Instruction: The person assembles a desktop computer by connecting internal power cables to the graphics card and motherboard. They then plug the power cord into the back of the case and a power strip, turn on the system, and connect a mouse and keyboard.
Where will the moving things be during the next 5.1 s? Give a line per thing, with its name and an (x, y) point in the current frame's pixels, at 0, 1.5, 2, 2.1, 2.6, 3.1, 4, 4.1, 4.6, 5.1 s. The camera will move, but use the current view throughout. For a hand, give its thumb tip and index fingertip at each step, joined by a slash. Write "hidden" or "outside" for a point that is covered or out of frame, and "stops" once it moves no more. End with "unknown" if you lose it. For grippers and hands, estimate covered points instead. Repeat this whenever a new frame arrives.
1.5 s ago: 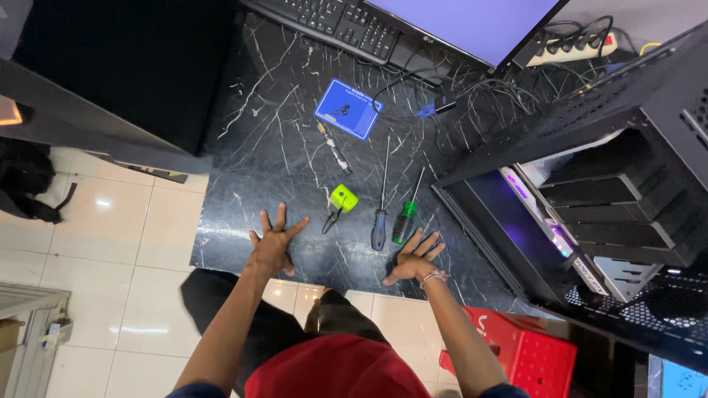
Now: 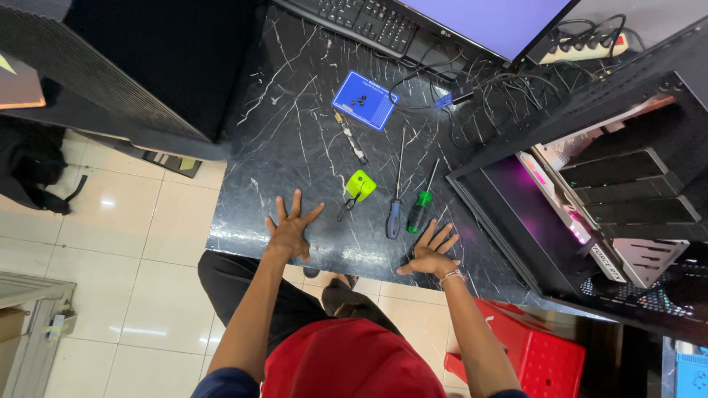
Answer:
left hand: (303, 264)/(322, 208) (367, 205)/(346, 181) (358, 230)/(347, 222) (358, 241)/(348, 233) (344, 243)/(323, 259) (351, 232)/(326, 255) (349, 255)/(315, 262) (345, 253)/(316, 263) (350, 256)/(318, 264) (338, 316)/(335, 310)
right hand: (396, 276)/(435, 226) (394, 277)/(437, 223) (394, 267)/(437, 223) (394, 265)/(438, 223) (395, 265)/(438, 222) (396, 264)/(440, 221) (373, 257)/(433, 234) (375, 256)/(434, 235) (376, 256)/(434, 234) (364, 324)/(405, 338)

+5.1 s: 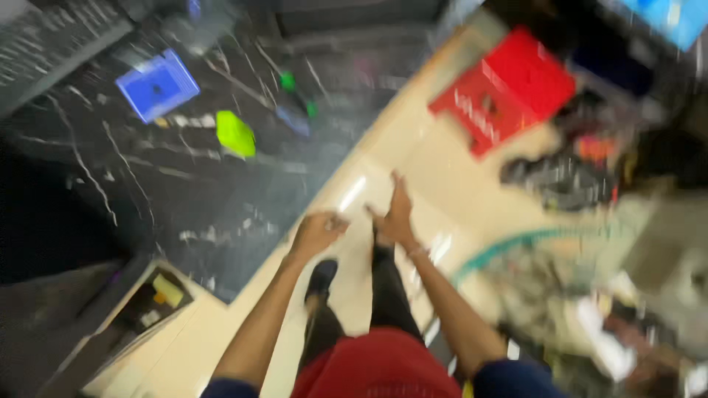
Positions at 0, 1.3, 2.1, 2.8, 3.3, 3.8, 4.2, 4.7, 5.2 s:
orange air blow gun: hidden (421, 322) (401, 302) (474, 251) (567, 116) (636, 105) (610, 142) (617, 146) (630, 137)
teal coiled air hose: (503, 248) (503, 248) (503, 248) (560, 229) (606, 175) (595, 153) (557, 165) (554, 157) (565, 154)
left hand: (344, 218)/(339, 218) (400, 342)/(400, 340) (398, 313)/(392, 305) (452, 264)/(463, 255) (556, 97)/(544, 44) (606, 131)/(586, 116) (593, 159)/(579, 154) (594, 162)/(583, 163) (596, 158)/(591, 165)
right hand: (366, 197)/(396, 164) (432, 353)/(443, 338) (404, 300)/(411, 298) (473, 257)/(466, 241) (556, 135)/(558, 120) (623, 123)/(621, 125) (599, 157)/(596, 165) (597, 152)/(593, 168) (616, 150)/(609, 163)

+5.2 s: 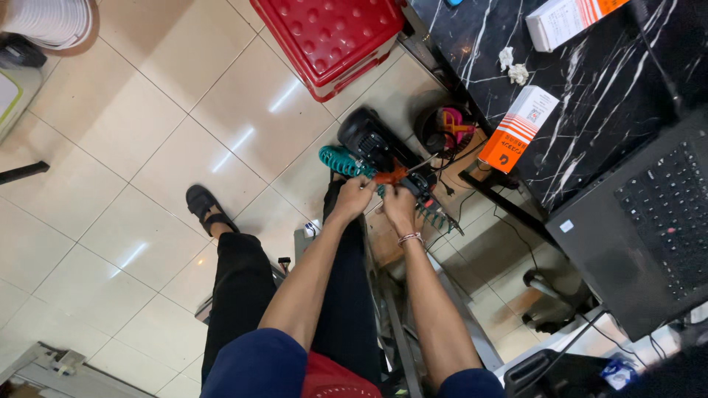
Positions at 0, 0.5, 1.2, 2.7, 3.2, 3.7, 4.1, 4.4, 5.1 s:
teal coiled air hose: (343, 164) (368, 197) (284, 184) stops
left hand: (375, 182)/(374, 186) (337, 174)/(340, 177) outside outside outside outside outside outside outside
right hand: (381, 185)/(380, 195) (361, 180)/(365, 163) outside outside outside outside outside outside outside

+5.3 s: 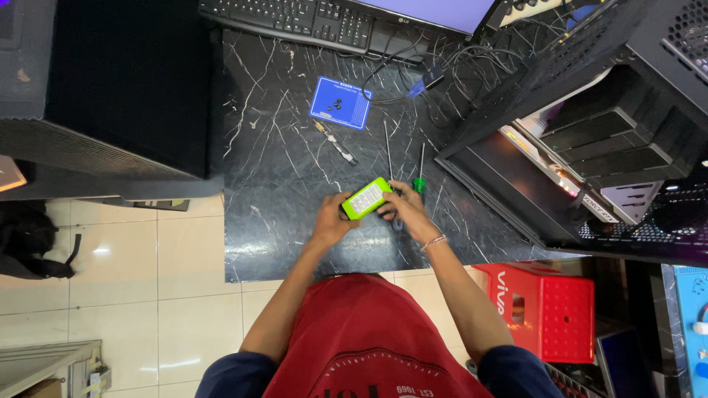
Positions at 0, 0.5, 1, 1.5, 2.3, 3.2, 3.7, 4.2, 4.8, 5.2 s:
left hand: (361, 224)/(349, 194) (356, 222)/(341, 203) (355, 223)/(336, 202) (349, 205)/(339, 200) (345, 182)/(335, 218) (351, 194)/(330, 230) (347, 196)/(328, 232) (345, 195)/(327, 229) (333, 184)/(328, 215) (303, 108)/(299, 101)
right hand: (383, 193)/(388, 182) (374, 194)/(375, 179) (369, 199)/(373, 181) (377, 209)/(378, 202) (368, 218)/(366, 228) (360, 220)/(359, 238) (359, 216)/(357, 238) (361, 216)/(356, 238) (356, 178)/(353, 187) (320, 104)/(319, 101)

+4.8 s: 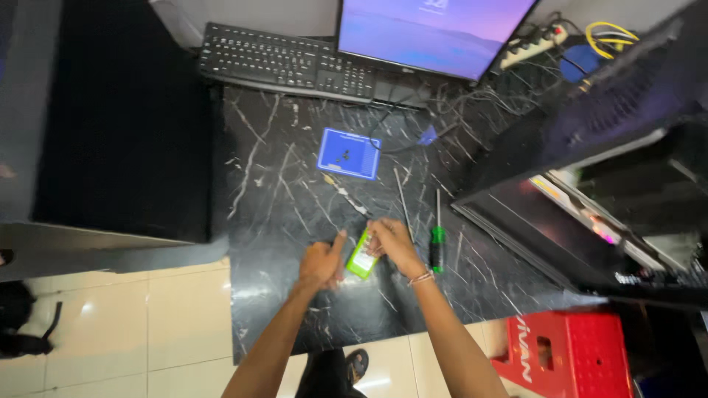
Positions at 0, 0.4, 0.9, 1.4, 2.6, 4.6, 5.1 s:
left hand: (349, 240)/(345, 274) (310, 161)/(305, 155) (268, 110)/(254, 95) (252, 95)/(241, 82) (397, 189)/(394, 191) (516, 359)/(524, 303) (586, 334)/(583, 280)
right hand: (371, 231)/(368, 240) (328, 156)/(325, 153) (319, 110)/(318, 105) (270, 101)/(264, 77) (413, 187)/(413, 180) outside/(575, 324) (609, 337)/(594, 278)

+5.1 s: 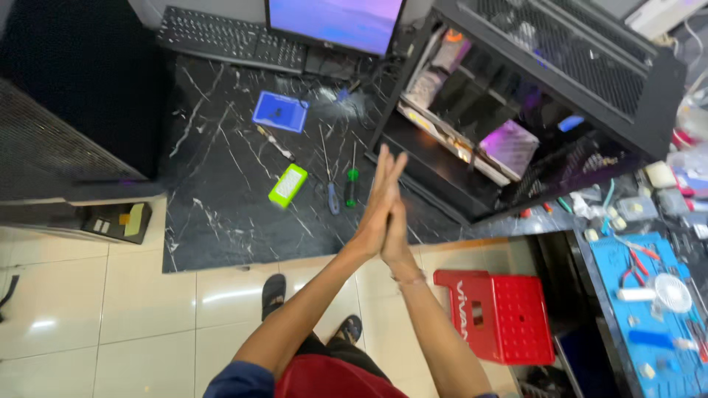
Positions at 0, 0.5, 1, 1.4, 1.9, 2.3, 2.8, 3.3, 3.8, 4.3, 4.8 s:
left hand: (389, 182)/(396, 151) (351, 156)/(354, 169) (358, 154)/(364, 153) (358, 131)/(363, 128) (359, 149)/(361, 151) (343, 158)/(344, 160) (326, 177)/(335, 180) (245, 201)/(296, 191) (280, 174)/(330, 185) (442, 224)/(472, 246) (569, 224)/(575, 230)
right hand: (417, 195)/(415, 160) (383, 160)/(373, 157) (354, 133)/(361, 113) (339, 125)/(344, 120) (361, 144)/(357, 157) (350, 162)/(354, 155) (357, 170)/(359, 169) (365, 192)/(334, 188) (398, 206)/(372, 187) (543, 296)/(515, 261) (629, 259)/(594, 232)

